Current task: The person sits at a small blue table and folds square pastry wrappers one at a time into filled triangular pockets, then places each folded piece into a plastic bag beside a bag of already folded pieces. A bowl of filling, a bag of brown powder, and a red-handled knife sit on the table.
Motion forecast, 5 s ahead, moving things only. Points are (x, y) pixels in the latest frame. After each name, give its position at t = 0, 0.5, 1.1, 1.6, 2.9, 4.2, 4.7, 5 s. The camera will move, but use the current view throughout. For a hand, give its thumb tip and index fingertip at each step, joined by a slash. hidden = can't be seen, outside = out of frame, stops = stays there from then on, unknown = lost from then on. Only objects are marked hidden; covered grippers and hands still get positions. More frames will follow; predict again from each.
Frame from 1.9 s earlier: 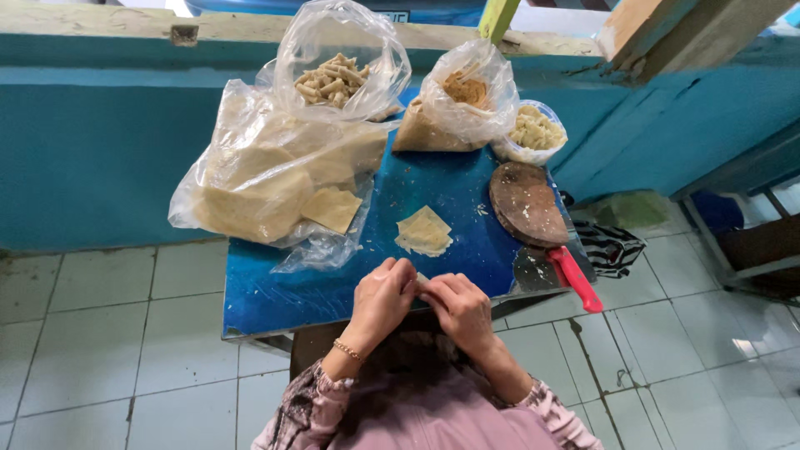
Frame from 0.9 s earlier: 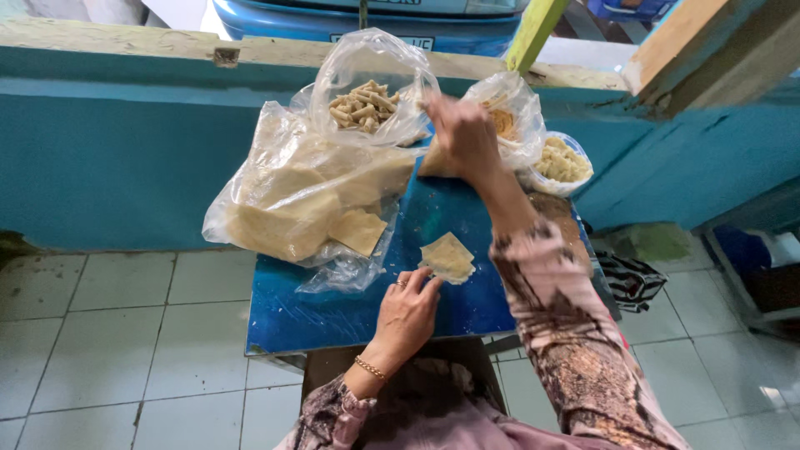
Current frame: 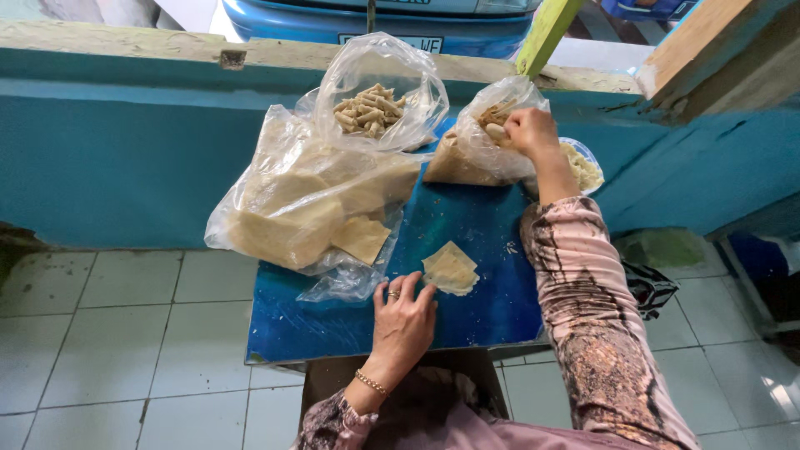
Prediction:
square pastry wrapper: (450, 266) (450, 266) (448, 259) (446, 259) (448, 261) (446, 262) (447, 259) (449, 291)
square pastry wrapper: hidden hidden (448, 277) (448, 277) hidden hidden hidden (443, 258)
small pale plastic spoon: (498, 132) (502, 125) (462, 256) (449, 262) hidden hidden hidden hidden
left hand: (433, 306)/(432, 287) (426, 300)/(423, 285) (424, 280)/(434, 260) (422, 283)/(433, 265) (434, 273)/(430, 269) (436, 281)/(437, 278) (419, 268)/(427, 260) (416, 260)/(423, 258)
right hand: (502, 124)/(501, 125) (515, 125)/(512, 121) (474, 252)/(470, 247) (475, 273)/(460, 255) (460, 274)/(466, 269) (455, 278)/(457, 264) (449, 280)/(442, 270) (454, 299)/(452, 292)

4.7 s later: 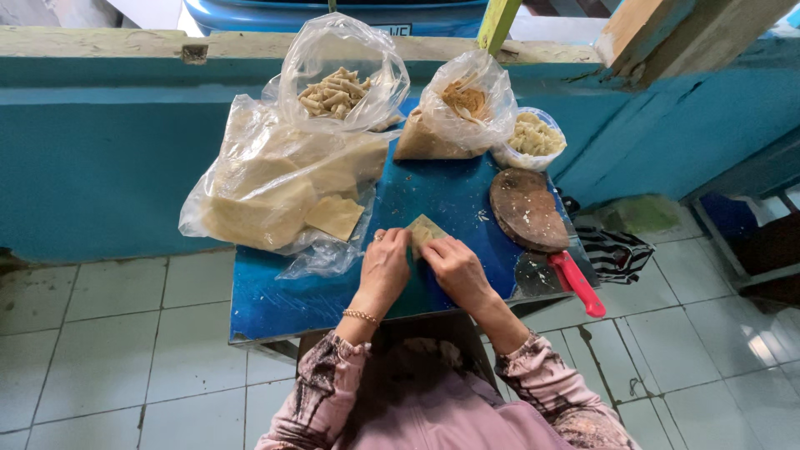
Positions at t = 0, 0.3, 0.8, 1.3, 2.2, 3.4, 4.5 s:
square pastry wrapper: (424, 234) (427, 263) (423, 280) (427, 279) (430, 279) (431, 283) hidden
left hand: (402, 249)/(409, 241) (399, 243)/(406, 239) (396, 250)/(400, 247) (421, 288)/(417, 287) (424, 287)/(419, 285) (429, 283)/(425, 283) (428, 281)/(426, 268)
right hand: (431, 258)/(424, 250) (438, 276)/(435, 269) (427, 295)/(428, 291) (434, 286)/(433, 279) (435, 291)/(434, 287) (444, 293)/(440, 277) (465, 103)/(481, 102)

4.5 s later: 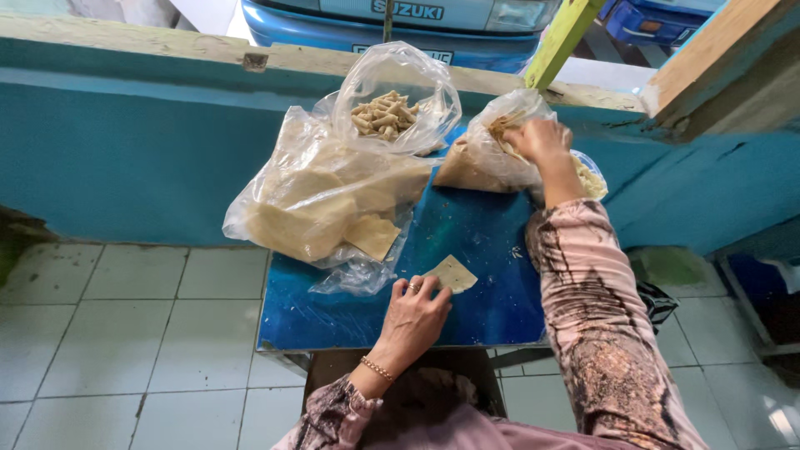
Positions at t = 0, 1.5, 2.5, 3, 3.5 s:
small pale plastic spoon: (508, 143) (521, 140) (447, 275) (456, 277) hidden
left hand: (446, 308)/(446, 295) (446, 315)/(444, 301) (429, 295)/(426, 293) (421, 289)/(422, 283) (414, 279)/(408, 278)
right hand: (501, 135)/(517, 136) (529, 134)/(530, 133) (471, 287)/(460, 269) (479, 288)/(466, 271) (505, 139)/(505, 125)

